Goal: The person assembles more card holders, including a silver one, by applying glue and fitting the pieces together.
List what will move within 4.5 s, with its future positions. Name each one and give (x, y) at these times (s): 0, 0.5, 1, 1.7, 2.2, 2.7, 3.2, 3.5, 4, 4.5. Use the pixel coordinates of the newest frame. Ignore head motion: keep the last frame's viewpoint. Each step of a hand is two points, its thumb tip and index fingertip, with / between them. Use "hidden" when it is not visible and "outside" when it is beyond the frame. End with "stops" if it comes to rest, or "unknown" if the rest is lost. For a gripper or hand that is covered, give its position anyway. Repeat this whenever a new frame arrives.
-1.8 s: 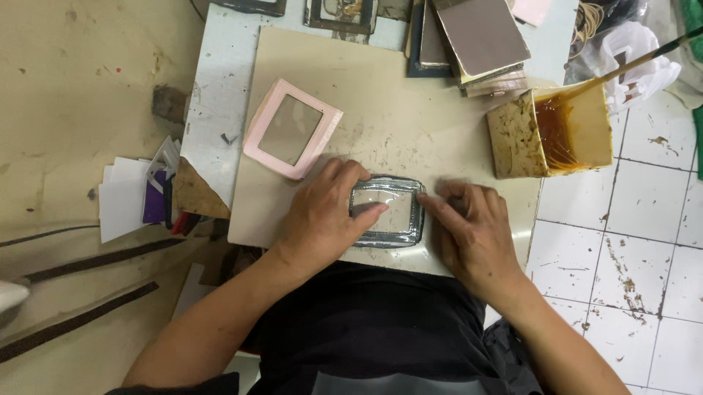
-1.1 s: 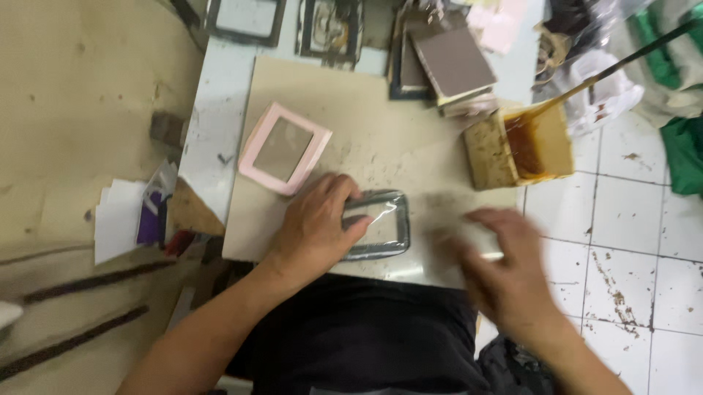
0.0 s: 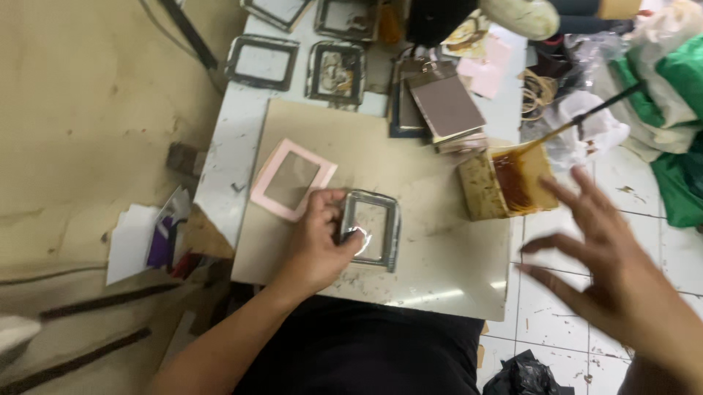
beige window frame with dark glued back: (369, 229) (370, 238) (372, 240) (372, 241) (368, 246) (246, 109) (248, 118) stops
pink window frame with cream back: (292, 180) (292, 180) (292, 180) (292, 180) (292, 180) (292, 180) (298, 185) (298, 193) (353, 248) (357, 246)
left hand: (362, 235)/(346, 200) (365, 237)/(351, 198) (366, 240)/(355, 205) (369, 238)/(353, 210) (359, 239)/(349, 225) (224, 110)/(200, 93) (290, 191)/(264, 172) (287, 195)/(270, 182) (370, 250)/(355, 208) (352, 230)/(345, 214)
right hand: (527, 279)/(527, 261) (414, 232)/(393, 208) (413, 237)/(391, 213) (418, 293)/(395, 271) (424, 293)/(410, 280) (425, 253)/(417, 223) (422, 267)/(419, 236) (530, 238)/(589, 185) (509, 238)/(516, 179) (521, 239)/(516, 191)

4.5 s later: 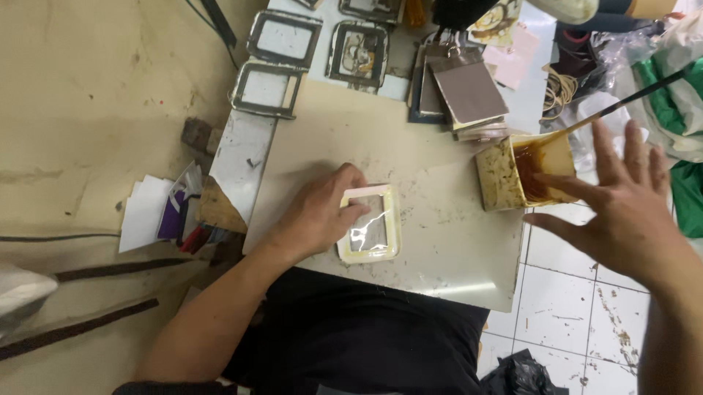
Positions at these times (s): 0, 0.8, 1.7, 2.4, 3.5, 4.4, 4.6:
pink window frame with cream back: (368, 224) (375, 221) (377, 220) (378, 222) (377, 222) (378, 227) (398, 220)
left hand: (365, 207)/(359, 191) (388, 255)/(372, 207) (386, 257)/(375, 206) (380, 270)/(372, 204) (368, 233)/(368, 238) (369, 217)/(356, 212) (383, 226)/(384, 219)
right hand: (534, 225)/(532, 177) (440, 214)/(419, 189) (420, 212)/(398, 187) (419, 272)/(399, 253) (429, 266)/(405, 255) (435, 256)/(437, 227) (449, 246)/(461, 212)

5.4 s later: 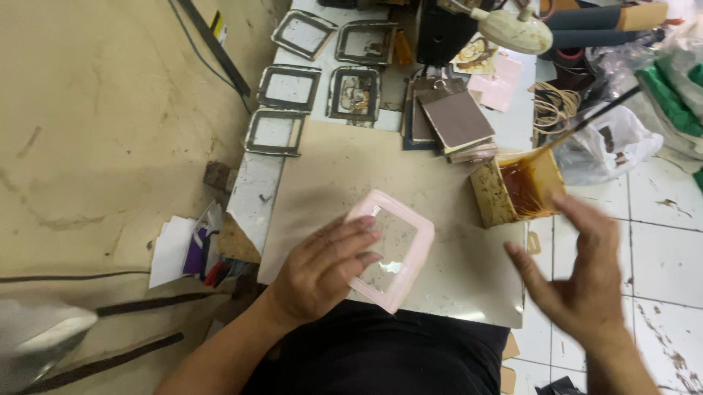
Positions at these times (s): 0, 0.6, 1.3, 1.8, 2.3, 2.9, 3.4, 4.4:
pink window frame with cream back: (387, 250) (372, 239) (371, 241) (370, 240) (371, 241) (371, 242) (370, 238) (372, 236)
left hand: (376, 263)/(371, 259) (378, 247)/(359, 217) (379, 245)/(356, 215) (376, 247)/(359, 209) (374, 244)/(358, 211) (378, 245)/(362, 217) (361, 232)/(349, 207) (373, 231)/(358, 206)
right hand: (513, 248)/(559, 199) (505, 236)/(512, 173) (503, 307)/(482, 265) (421, 238)/(402, 223) (423, 247)/(398, 234) (418, 283)/(400, 263) (557, 244)/(590, 190) (544, 237)/(547, 205)

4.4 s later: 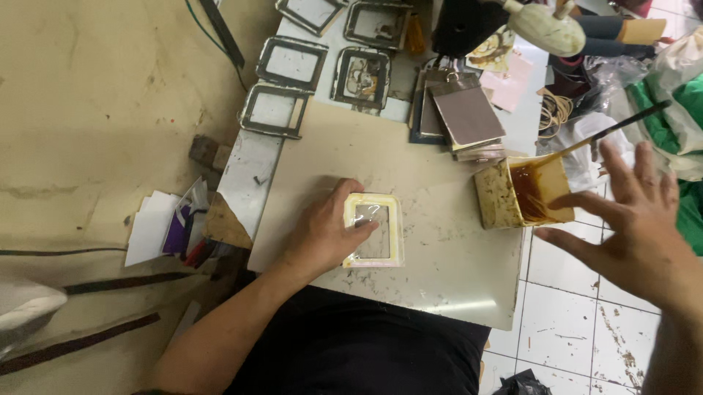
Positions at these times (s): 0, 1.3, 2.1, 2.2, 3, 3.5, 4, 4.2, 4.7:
pink window frame with cream back: (372, 229) (375, 232) (375, 233) (374, 233) (350, 206) (264, 182) stops
left hand: (374, 225)/(360, 197) (372, 229)/(362, 196) (376, 227)/(359, 204) (375, 227)/(359, 203) (338, 199)/(331, 184) (245, 173)/(231, 165) (345, 208)/(347, 201) (382, 223)/(378, 215) (378, 214)/(374, 209)
right hand: (548, 244)/(553, 212) (417, 250)/(398, 234) (424, 293)/(401, 267) (425, 291)/(400, 267) (456, 253)/(445, 239) (458, 259)/(452, 238) (629, 217)/(645, 211) (608, 124)/(645, 88) (496, 99)/(511, 50)

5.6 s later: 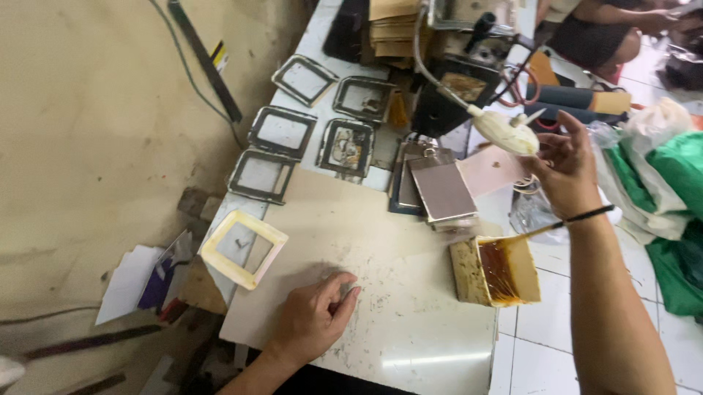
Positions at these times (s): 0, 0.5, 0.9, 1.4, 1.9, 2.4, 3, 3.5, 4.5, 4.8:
glue-stained white card: (466, 138) (466, 138) hidden hidden hidden (443, 234) (391, 126) (410, 130) (477, 246) outside
plain pink panel: (490, 170) (481, 161) (476, 154) stops
left hand: (355, 293)/(353, 282) (356, 293)/(353, 283) (357, 293)/(355, 285) (355, 292)/(352, 282) (355, 294)/(352, 284) (427, 173)/(509, 187) (363, 83)/(436, 64) (362, 101)/(476, 62) (381, 223)/(447, 78) outside/(538, 128)
right hand: (522, 158)/(557, 118) (511, 151)/(522, 114) (485, 145)/(520, 89) (489, 138)/(521, 75) (542, 102)/(586, 72) (490, 302)/(500, 253) (364, 213)/(370, 191) (406, 214)/(409, 178) (512, 302)/outside outside

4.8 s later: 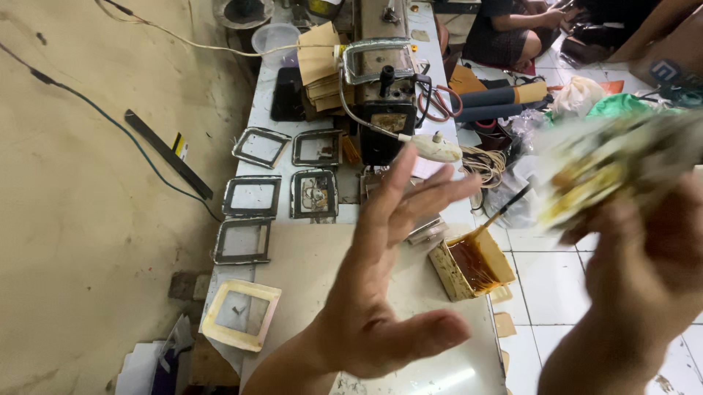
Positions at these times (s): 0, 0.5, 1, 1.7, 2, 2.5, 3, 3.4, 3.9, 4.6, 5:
beige window frame with dark glued back: (242, 241) (242, 241) (242, 241) (242, 241) (242, 241) (242, 241) (242, 241) (242, 241) (240, 236) (346, 358) (271, 275)
brown card holder backing with metal ring: (417, 223) (417, 223) (417, 223) (404, 206) (376, 316) (376, 349) stops
glue-stained white card: (610, 165) (459, 139) (433, 157) stops
left hand: (457, 333)/(408, 154) (378, 248)/(368, 204) (446, 232)/(429, 195) (386, 230)/(400, 217) (367, 351)/(373, 336) outside (286, 366)/(284, 361) (237, 289)/(229, 282) (266, 248)/(263, 252) (337, 342)/(340, 337) (260, 283)/(265, 273)
right hand: (613, 201)/(638, 169) (467, 150)/(468, 136) (531, 183)/(540, 168) (476, 324)/(504, 289) (477, 322)/(512, 287) (481, 330)/(507, 300) (451, 341)/(455, 322) (423, 349)/(429, 320) (431, 342)/(435, 317) (429, 350)/(437, 344) (436, 336)/(440, 323)

